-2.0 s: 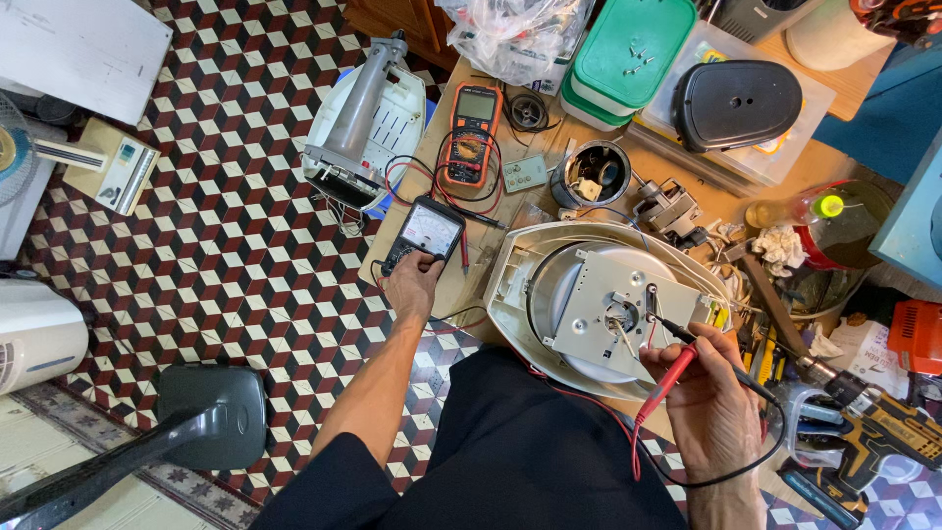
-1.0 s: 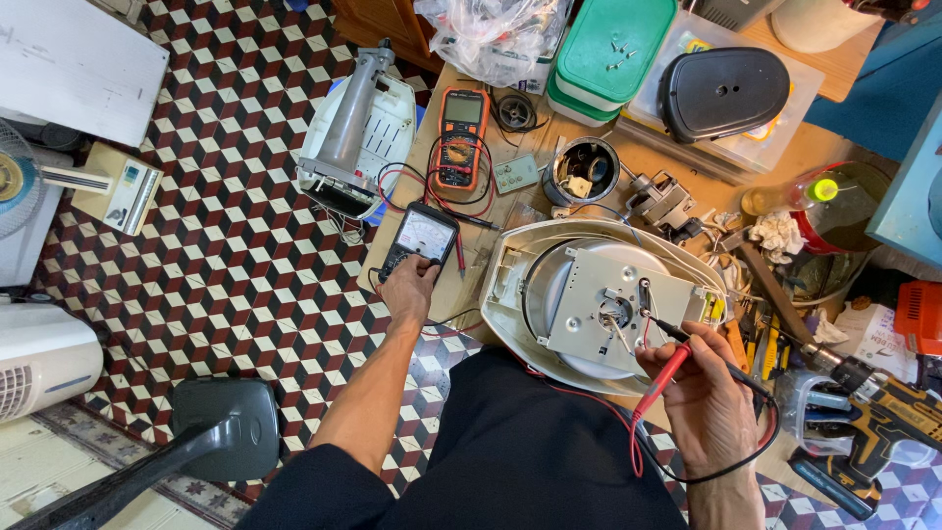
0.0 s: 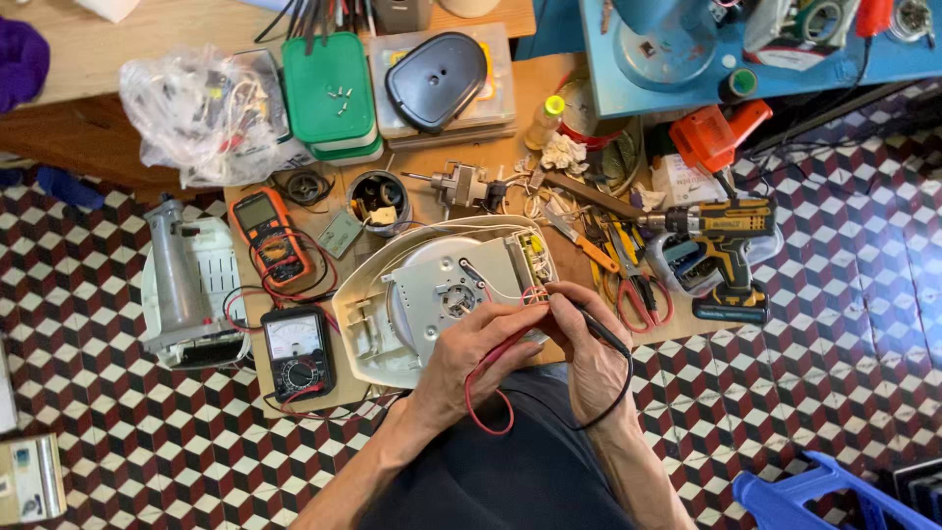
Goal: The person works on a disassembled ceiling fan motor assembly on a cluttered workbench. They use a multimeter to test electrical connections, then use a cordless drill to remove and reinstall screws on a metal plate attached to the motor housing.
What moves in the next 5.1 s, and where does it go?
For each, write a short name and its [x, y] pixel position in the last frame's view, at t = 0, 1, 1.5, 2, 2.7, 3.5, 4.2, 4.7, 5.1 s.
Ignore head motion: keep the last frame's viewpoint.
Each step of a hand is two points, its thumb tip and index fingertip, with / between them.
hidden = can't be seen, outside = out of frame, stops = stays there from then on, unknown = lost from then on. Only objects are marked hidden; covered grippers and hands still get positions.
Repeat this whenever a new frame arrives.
red and black multimeter test probes: [545, 324] [621, 302] [578, 248] stops
left hand: [536, 351]/[539, 302] [654, 311]/[645, 279] [591, 314]/[585, 295] [565, 300]/[556, 289] [568, 314]/[556, 297] [531, 310]/[540, 312] [546, 317]/[539, 306] stops
right hand: [564, 303]/[552, 288] [662, 289]/[651, 247] [613, 267]/[599, 261] [581, 282]/[560, 283] [581, 301]/[570, 281] [569, 273]/[566, 283] [573, 296]/[561, 296] stops

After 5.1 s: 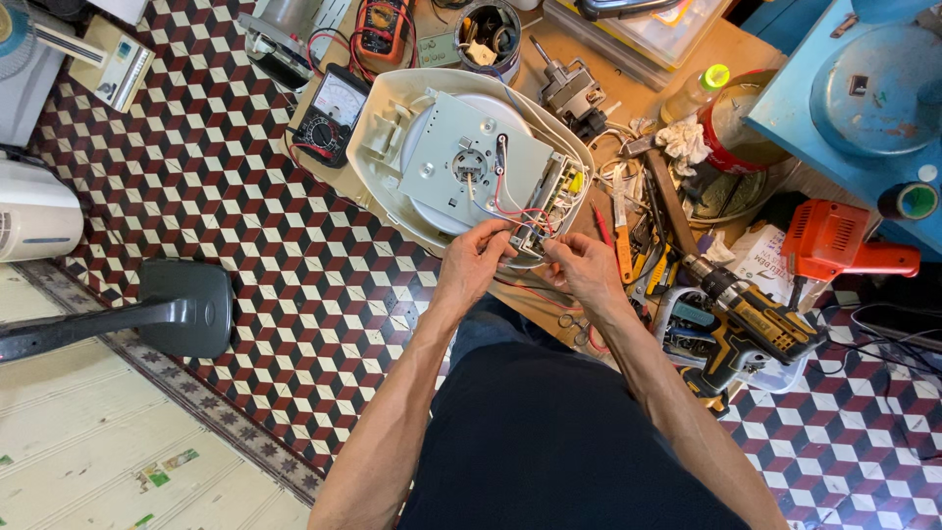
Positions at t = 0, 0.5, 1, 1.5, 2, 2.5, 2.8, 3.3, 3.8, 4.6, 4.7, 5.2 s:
open cream appliance housing with metal plate and wiring: [471, 168] [471, 168] [471, 168] [471, 168] [471, 168] [471, 168] [471, 168] [497, 158] [481, 150] [480, 145] [475, 140] [450, 138]
left hand: [506, 236]/[515, 228] [506, 234]/[514, 227] [508, 235]/[510, 227] [504, 234]/[501, 231] [502, 230]/[497, 228] [492, 230]/[488, 226] [494, 226]/[490, 221] [584, 208]/[608, 140] [571, 171]/[575, 122] [507, 84]/[504, 54] [480, 97]/[485, 75] [425, 41]/[433, 24]
right hand: [549, 243]/[545, 249] [548, 244]/[548, 252] [550, 244]/[549, 249] [553, 249]/[548, 252] [603, 251]/[598, 250] [611, 243]/[602, 239] [601, 241]/[589, 238] [606, 234]/[597, 234] [611, 227]/[600, 227] [605, 192]/[593, 190] [604, 186]/[593, 187] [606, 175]/[590, 178]

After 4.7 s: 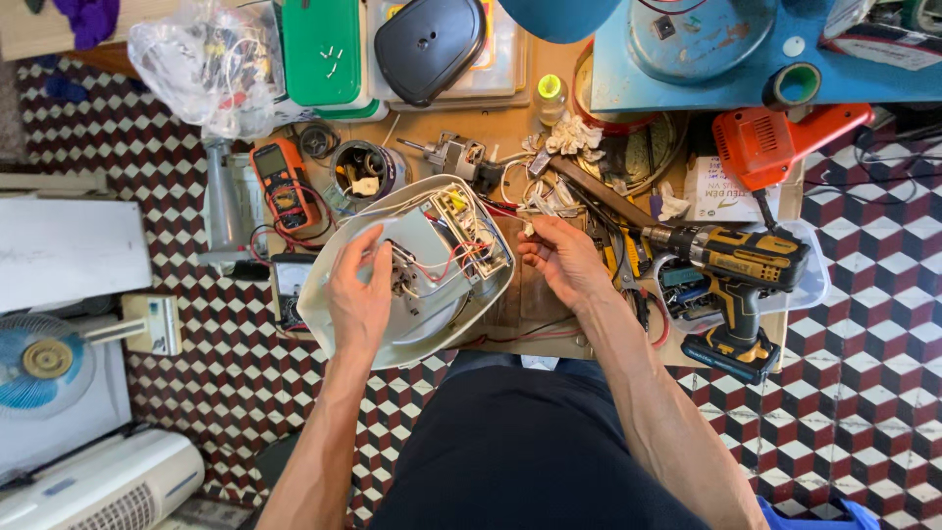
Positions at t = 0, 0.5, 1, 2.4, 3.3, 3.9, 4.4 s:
open cream appliance housing with metal plate and wiring: [408, 272] [388, 280] [405, 273] [417, 274] [422, 254] [433, 253] [446, 247]
left hand: [385, 249]/[378, 228] [321, 228]/[318, 210] [305, 244]/[308, 233] [305, 237]/[314, 230] [479, 259]/[476, 249] [459, 223]/[453, 224] [461, 225]/[455, 225]
right hand: [540, 221]/[534, 224] [532, 220]/[522, 228] [497, 201]/[499, 228] [516, 226]/[512, 232] [509, 237]/[504, 236] [511, 244]/[512, 240] [523, 230]/[519, 240]

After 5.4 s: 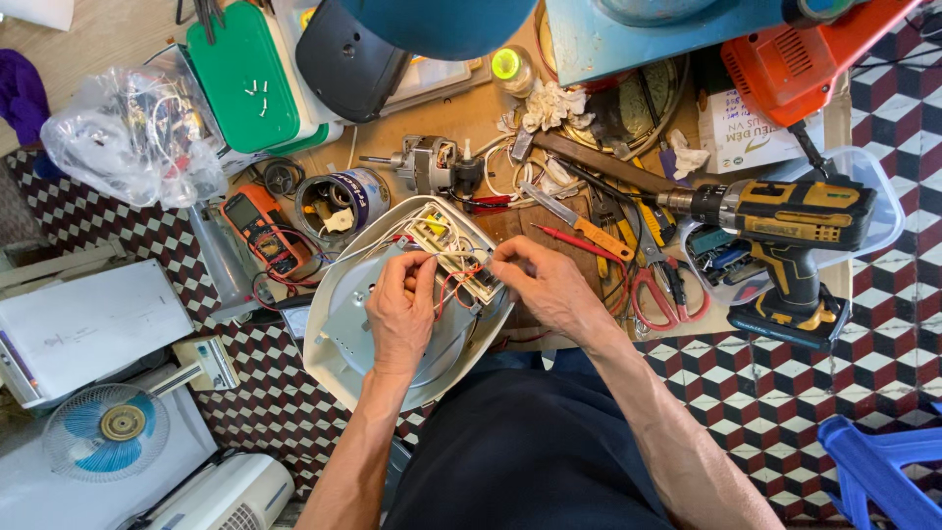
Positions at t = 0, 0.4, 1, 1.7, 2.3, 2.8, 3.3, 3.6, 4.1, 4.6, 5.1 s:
open cream appliance housing with metal plate and wiring: [408, 302] [397, 311] [391, 319] [386, 322] [377, 323] [375, 318] [379, 322] [377, 327] [375, 328] [384, 321] [386, 320]
left hand: [433, 261]/[425, 258] [425, 265]/[418, 261] [429, 272]/[431, 258] [431, 273]/[432, 260] [431, 288]/[428, 269] [432, 284]/[428, 263] [423, 277]/[419, 257] [424, 275]/[424, 257] [326, 296]/[332, 271] [329, 326]/[311, 307] [324, 325]/[313, 305]
right hand: [496, 265]/[497, 267] [516, 258]/[509, 256] [500, 269]/[500, 259] [490, 278]/[495, 265] [490, 282]/[489, 268] [485, 292]/[482, 273] [481, 276]/[486, 252] [472, 284]/[468, 266] [482, 270]/[488, 265] [494, 270]/[487, 256] [484, 268]/[476, 255]

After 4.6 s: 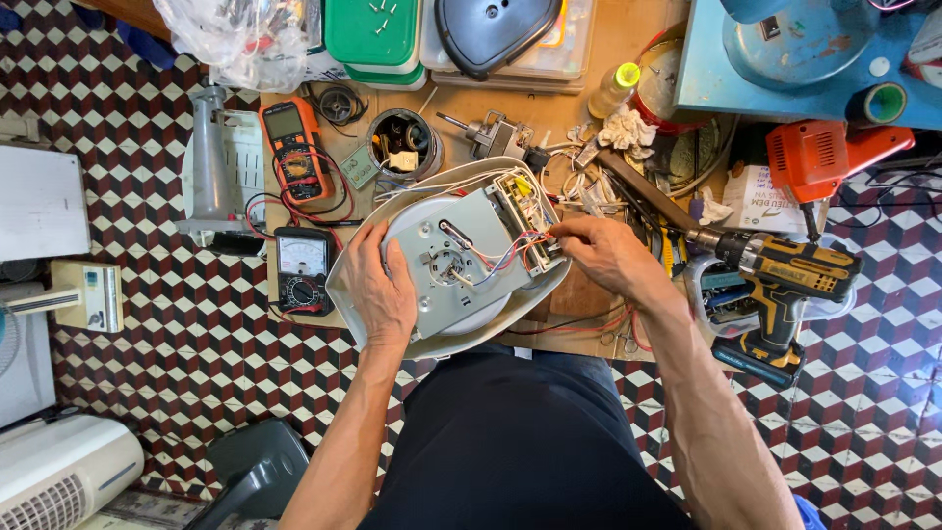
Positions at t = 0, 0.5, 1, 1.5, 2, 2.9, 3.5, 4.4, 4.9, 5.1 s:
open cream appliance housing with metal plate and wiring: [447, 259] [451, 258] [452, 256] [455, 254] [452, 253] [451, 251] [450, 255] [457, 257] [458, 282] [454, 278]
left hand: [396, 247]/[381, 224] [395, 244]/[384, 224] [395, 243]/[385, 223] [396, 243]/[385, 222] [397, 238]/[387, 219] [398, 239]/[388, 220] [398, 242]/[388, 222] [393, 241]/[388, 221] [450, 221]/[443, 199] [483, 202]/[482, 190]
right hand: [565, 241]/[554, 231] [560, 235]/[547, 226] [553, 241]/[551, 230] [550, 224]/[550, 215] [552, 253]/[552, 234] [554, 247]/[557, 229] [558, 249]/[563, 227] [554, 308]/[557, 296] [570, 313]/[568, 300] [581, 294]/[583, 282]

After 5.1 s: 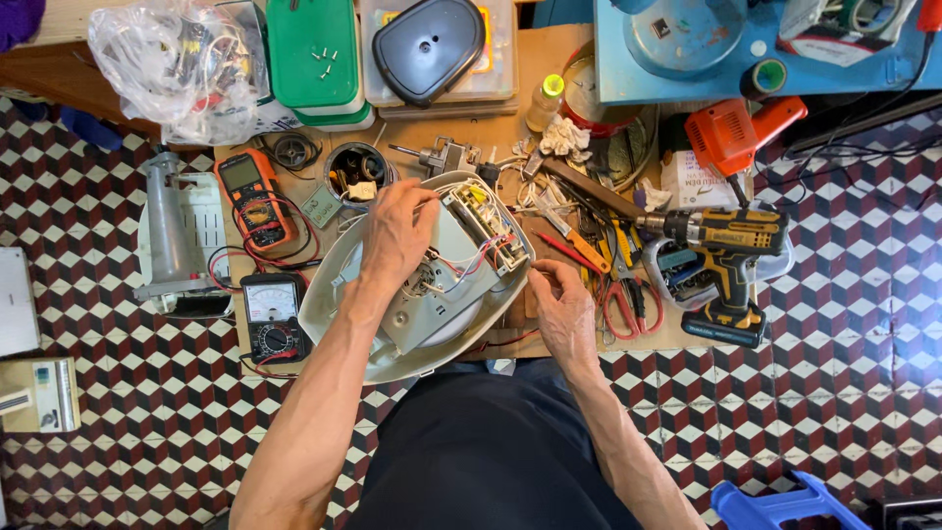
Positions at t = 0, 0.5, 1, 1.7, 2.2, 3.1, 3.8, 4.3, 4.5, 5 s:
open cream appliance housing with metal plate and wiring: [417, 277] [408, 262] [440, 232] [443, 249] [429, 264] [429, 264] [399, 267] stops
black and gold flashlight with white label: hidden outside outside outside outside [643, 205] [531, 198] [497, 228] [495, 229] [516, 214]
left hand: [433, 203]/[431, 194] [452, 194]/[447, 181] [481, 186]/[473, 175] [498, 245]/[465, 225] [575, 202]/[543, 174] [567, 275]/[546, 215] [425, 200]/[426, 185] [440, 198]/[443, 188] stops
right hand: [536, 273]/[536, 265] [604, 223]/[613, 196] [770, 56]/[805, 22] outside outside [641, 205]/[637, 205] [497, 209]/[542, 155] [470, 253]/[495, 183] [468, 257]/[492, 187] [490, 232]/[526, 177]

